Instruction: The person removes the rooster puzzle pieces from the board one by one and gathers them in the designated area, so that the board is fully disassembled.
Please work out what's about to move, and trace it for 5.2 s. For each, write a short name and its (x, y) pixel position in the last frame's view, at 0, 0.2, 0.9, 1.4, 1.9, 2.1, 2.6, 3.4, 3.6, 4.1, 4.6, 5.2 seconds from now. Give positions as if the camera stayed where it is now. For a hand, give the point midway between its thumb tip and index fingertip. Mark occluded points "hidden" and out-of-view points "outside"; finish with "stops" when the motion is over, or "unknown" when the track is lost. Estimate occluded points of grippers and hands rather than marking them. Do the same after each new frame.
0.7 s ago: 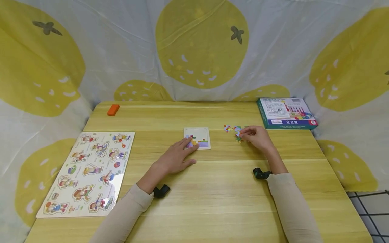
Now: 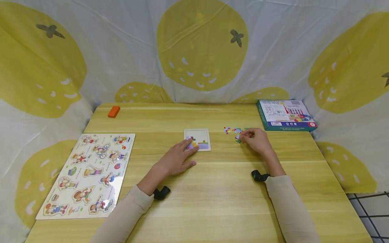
blue, yellow and red puzzle piece: (190, 138) (190, 138) (190, 138) (190, 138) (190, 138) (190, 138) (190, 138) (191, 140) (191, 140) (191, 140) (191, 139) (207, 136)
right hand: (238, 137) (238, 135) (211, 134) (196, 134) (192, 137) (191, 137) (191, 139) (190, 138) (190, 138) (190, 138) (191, 136) (206, 133)

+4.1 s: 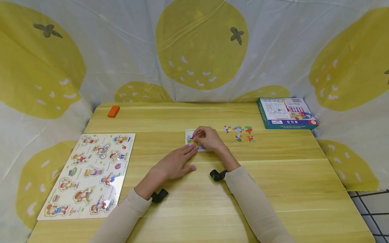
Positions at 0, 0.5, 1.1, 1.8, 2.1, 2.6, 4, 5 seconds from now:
blue, yellow and red puzzle piece: (191, 139) (191, 139) (208, 136) (225, 138) (226, 137) (227, 137) hidden hidden
right hand: (190, 138) (191, 136) (206, 133) (223, 135) (226, 135) (226, 135) (204, 142) (201, 144)

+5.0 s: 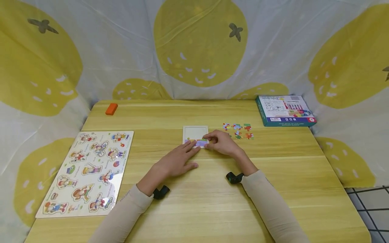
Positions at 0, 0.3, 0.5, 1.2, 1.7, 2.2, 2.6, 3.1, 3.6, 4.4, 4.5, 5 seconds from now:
purple and green corner puzzle piece: (204, 143) (204, 143) (203, 143) (204, 142) (203, 142) (205, 141) (224, 138) (244, 143) (253, 147) stops
right hand: (200, 142) (200, 142) (200, 142) (199, 141) (200, 140) (203, 139) (220, 137) (243, 142) (252, 145) (252, 146) (252, 145) (238, 135)

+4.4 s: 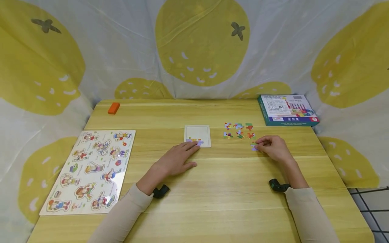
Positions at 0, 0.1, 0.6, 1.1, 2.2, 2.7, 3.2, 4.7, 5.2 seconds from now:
purple and orange puzzle piece: (199, 142) (199, 142) (199, 142) (199, 142) (198, 143) (197, 143) (198, 143) (219, 137) (237, 140)
right hand: (253, 146) (254, 145) (240, 135) (212, 134) (198, 141) (197, 142) (196, 143) (216, 134) (236, 139)

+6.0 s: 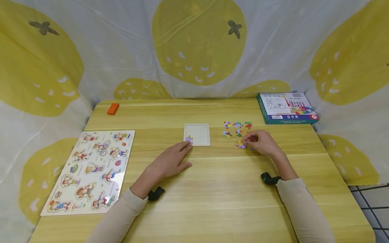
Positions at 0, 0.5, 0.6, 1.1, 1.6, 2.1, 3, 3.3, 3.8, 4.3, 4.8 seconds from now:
purple corner puzzle piece: (189, 140) (189, 140) (189, 140) (189, 140) (189, 140) (189, 140) (189, 141) (189, 141) (189, 140) (195, 135) (218, 134)
right hand: (241, 143) (240, 143) (240, 141) (228, 135) (204, 135) (191, 137) (188, 140) (188, 141) (189, 139) (194, 134) (216, 134)

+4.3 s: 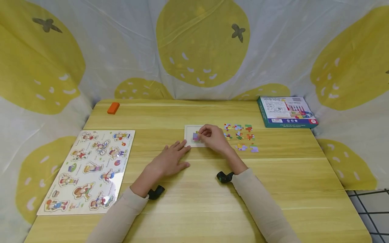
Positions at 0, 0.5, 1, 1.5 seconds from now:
purple corner puzzle piece: (196, 136) (219, 135) (228, 142) (226, 146)
right hand: (195, 135) (216, 135) (227, 142) (225, 145)

